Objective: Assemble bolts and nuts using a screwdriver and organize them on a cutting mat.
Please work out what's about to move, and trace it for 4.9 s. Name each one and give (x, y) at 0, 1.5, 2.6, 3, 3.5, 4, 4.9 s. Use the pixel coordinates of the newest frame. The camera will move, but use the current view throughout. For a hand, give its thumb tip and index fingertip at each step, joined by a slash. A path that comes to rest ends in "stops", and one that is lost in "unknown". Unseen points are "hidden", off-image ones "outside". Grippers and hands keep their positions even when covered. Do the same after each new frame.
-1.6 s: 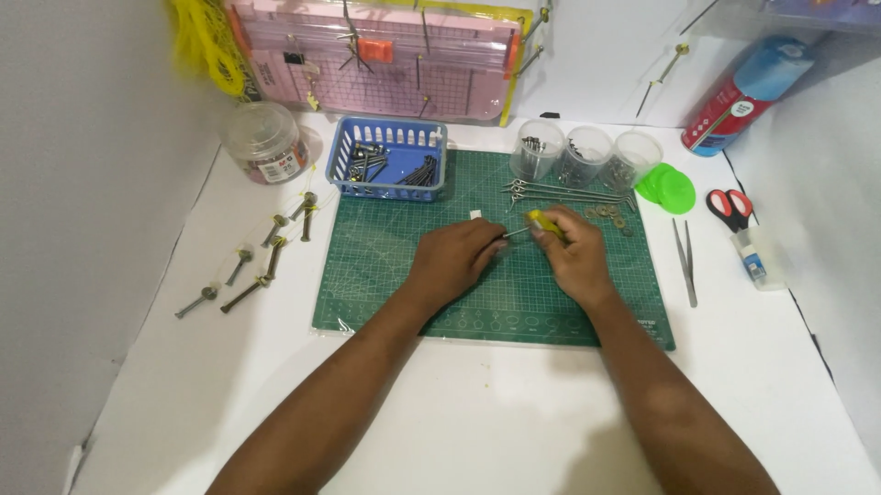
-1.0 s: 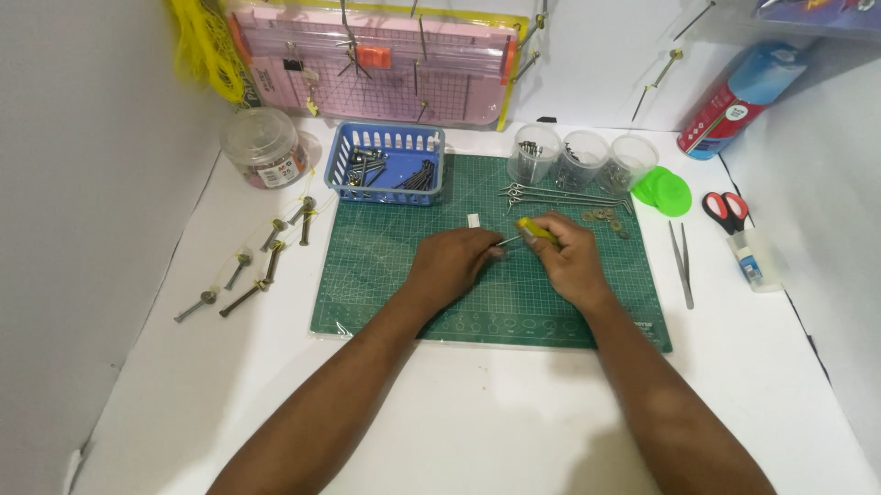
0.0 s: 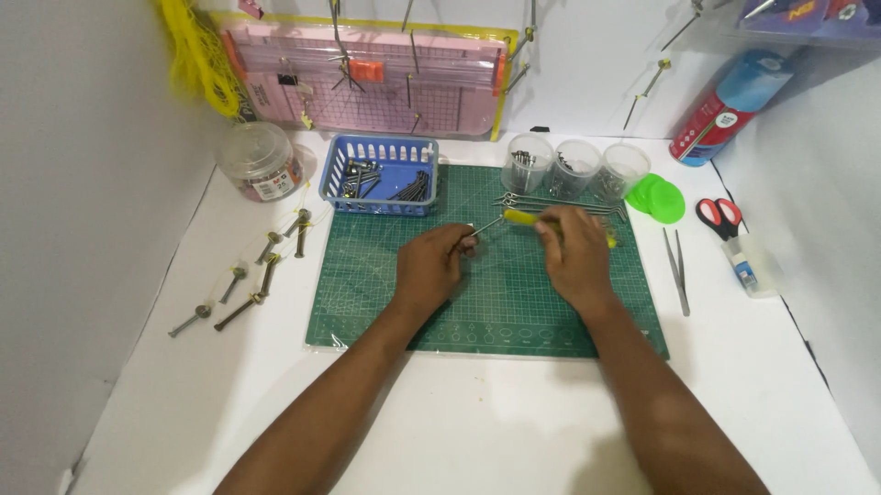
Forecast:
yellow toothbrush: (559, 228) (548, 227) (540, 239) (533, 241) (555, 228) (550, 235) (533, 235)
right hand: (541, 226)/(544, 218) (532, 225)/(535, 220) (520, 239)/(524, 231) (512, 242)/(516, 235) (537, 223)/(541, 217) (532, 235)/(536, 228) (513, 237)/(516, 228)

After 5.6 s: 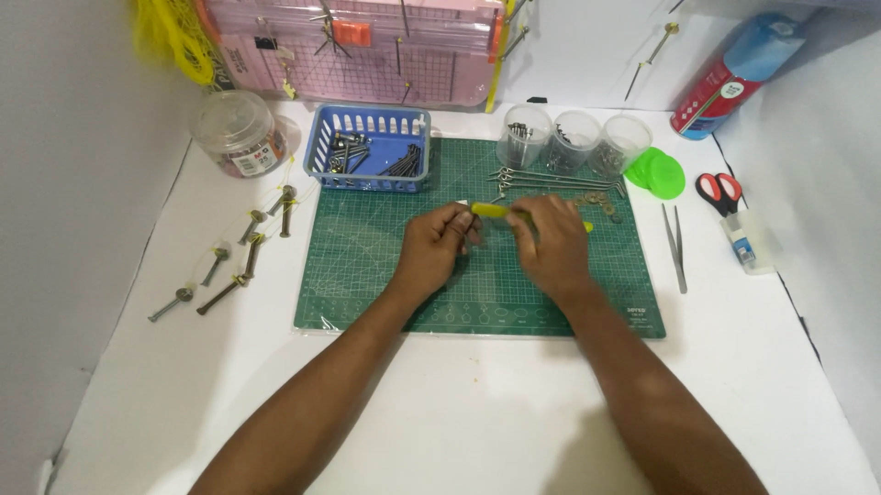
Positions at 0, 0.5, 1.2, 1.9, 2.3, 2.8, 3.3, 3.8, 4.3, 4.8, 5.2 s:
yellow toothbrush: (533, 217) (564, 202) (561, 206) (558, 204) (571, 203) (542, 218) (569, 172) (548, 196) (544, 196) (559, 199) (563, 201)
long silver bolt: (480, 208) (481, 207) (483, 209) (484, 211) (480, 204) (481, 211) (482, 203) (495, 218) (494, 215) (484, 206) (487, 204)
left hand: (469, 215)/(480, 225) (466, 213)/(478, 222) (470, 215)/(480, 229) (475, 221)/(482, 226) (476, 217)/(475, 209) (479, 222)/(477, 204) (473, 212)/(482, 222) (497, 230)/(493, 213) (489, 225)/(488, 217) (475, 215)/(479, 209) (473, 217)/(475, 206)
right hand: (512, 220)/(515, 212) (545, 198)/(549, 190) (542, 199)/(546, 194) (539, 199)/(541, 191) (555, 196)/(560, 191) (524, 219)/(526, 214) (574, 170)/(565, 167) (520, 204)/(517, 206) (515, 202)/(524, 186) (541, 191)/(544, 197) (546, 194)/(549, 196)

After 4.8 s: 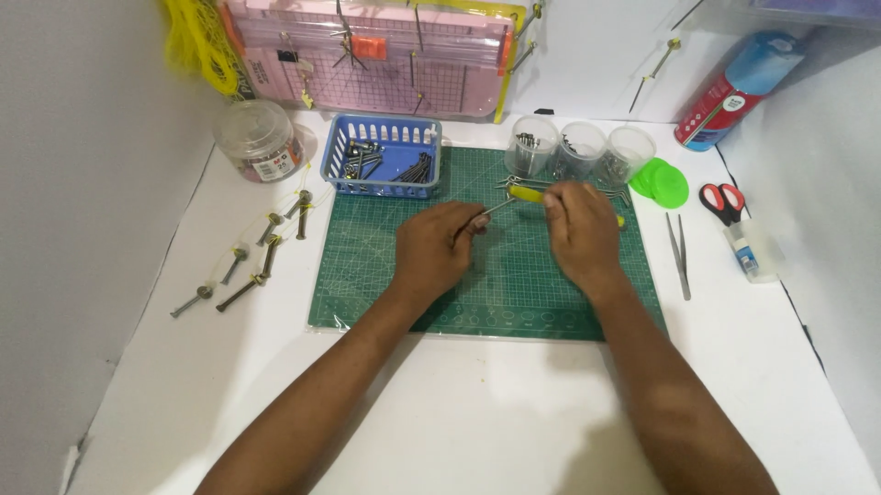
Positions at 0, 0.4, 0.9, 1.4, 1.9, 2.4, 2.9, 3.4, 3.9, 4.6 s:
yellow toothbrush: (564, 205) (568, 207) (547, 221) (565, 210) (558, 217) (545, 214) (578, 205) (557, 219) (549, 215) (547, 221)
left hand: (483, 219)/(486, 214) (481, 222)/(483, 211) (483, 221)/(480, 206) (478, 218)/(477, 206) (478, 215)/(475, 204) (476, 217)/(473, 202) (476, 216)/(473, 206) (478, 220)/(477, 205) stops
right hand: (547, 197)/(550, 203) (552, 200)/(555, 202) (526, 216)/(529, 218) (546, 203)/(550, 204) (533, 216)/(537, 216) (521, 214)/(526, 213) (560, 201)/(562, 200) (527, 219)/(533, 218) (520, 219)/(526, 216) (514, 226)/(521, 223)

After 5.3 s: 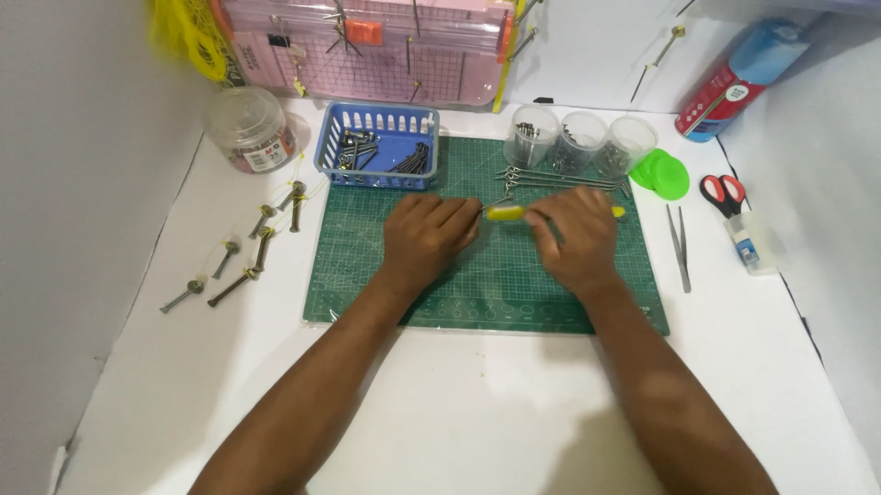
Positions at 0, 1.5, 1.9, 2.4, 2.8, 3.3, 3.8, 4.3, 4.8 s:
yellow toothbrush: (555, 213) (542, 205) (606, 163) (540, 185) (542, 192) (545, 192) (544, 195) (550, 203) (556, 211)
long silver bolt: (489, 208) (485, 197) (471, 182) (499, 205) (502, 211) (503, 213) (483, 198) (475, 204) (476, 205)
left hand: (474, 218)/(475, 202) (474, 214)/(471, 199) (464, 197)/(470, 191) (490, 221)/(489, 207) (498, 227)/(496, 199) (496, 225)/(497, 211) (474, 209)/(478, 204) (470, 218)/(471, 204) (471, 219)/(470, 208)
right hand: (528, 213)/(532, 213) (522, 206)/(523, 207) (622, 154)/(593, 166) (517, 204)/(515, 189) (526, 202)/(521, 200) (525, 203)/(520, 199) (538, 193)/(535, 188) (528, 203)/(530, 199) (536, 209)/(538, 205)

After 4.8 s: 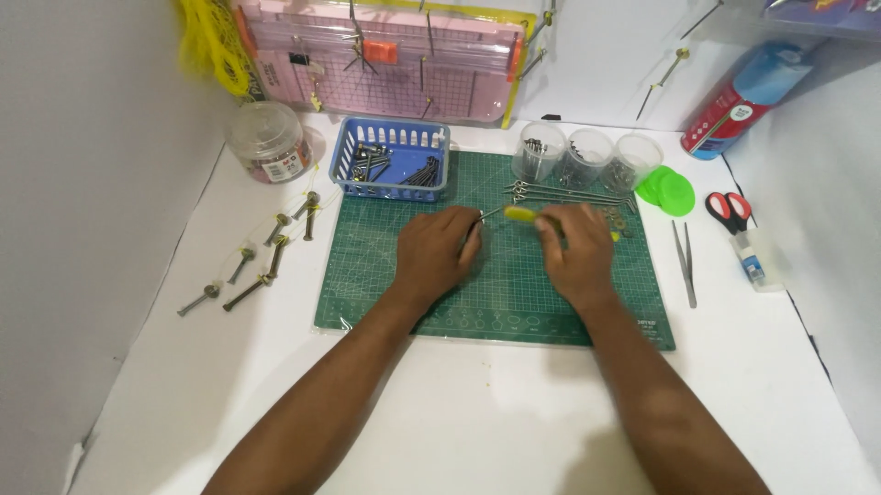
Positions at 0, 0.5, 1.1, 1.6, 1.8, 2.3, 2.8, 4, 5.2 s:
yellow toothbrush: (560, 224) (552, 224) (567, 224) (542, 230) (565, 222) (538, 231) (573, 213) (565, 221) (577, 209)
left hand: (479, 230)/(477, 219) (480, 232)/(479, 218) (483, 235)/(481, 223) (482, 233)/(481, 223) (482, 232)/(481, 224) (481, 234)/(477, 222) (481, 233)/(479, 223) (475, 231)/(481, 242) (466, 216)/(480, 230)
right hand: (541, 222)/(543, 218) (530, 221)/(532, 218) (548, 221)/(549, 218) (520, 230)/(525, 227) (546, 218)/(548, 216) (516, 234)/(519, 229) (553, 207)/(556, 203) (540, 217)/(544, 216) (573, 205)/(566, 202)

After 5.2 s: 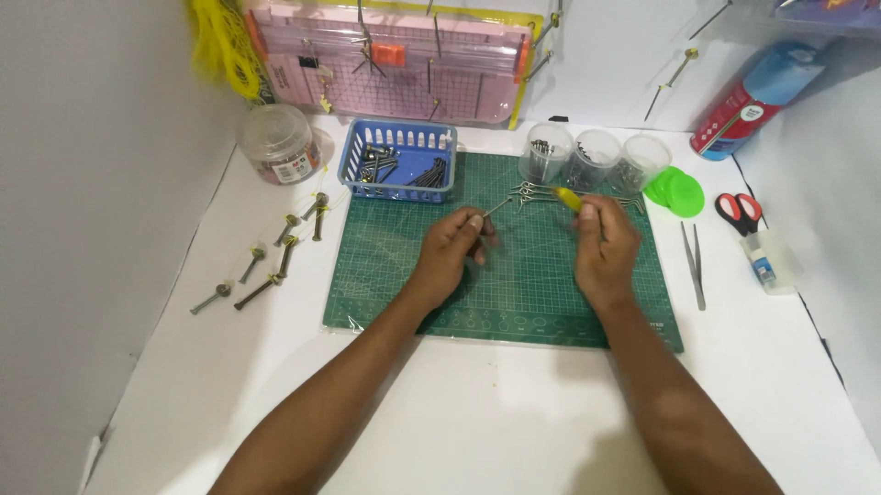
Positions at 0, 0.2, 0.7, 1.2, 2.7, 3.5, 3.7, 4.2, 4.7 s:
yellow toothbrush: (589, 210) (584, 210) (564, 217) (563, 219) (559, 241) (560, 234) (579, 222) (557, 233) (586, 216)
long silver bolt: (491, 212) (492, 217) (506, 224) (506, 226) (515, 258) (501, 224) (499, 225) (503, 224) (496, 208)
left hand: (477, 217)/(491, 231) (481, 221)/(494, 234) (492, 230)/(505, 234) (492, 231)/(505, 235) (517, 267)/(508, 266) (491, 237)/(487, 237) (489, 237)/(484, 236) (484, 240)/(488, 235) (484, 224)/(490, 232)
right hand: (586, 206)/(578, 204) (584, 207)/(563, 201) (525, 229)/(542, 196) (522, 235)/(538, 200) (533, 247)/(529, 247) (532, 236)/(538, 232) (558, 218)/(562, 218) (530, 235)/(537, 232) (566, 212)/(568, 211)

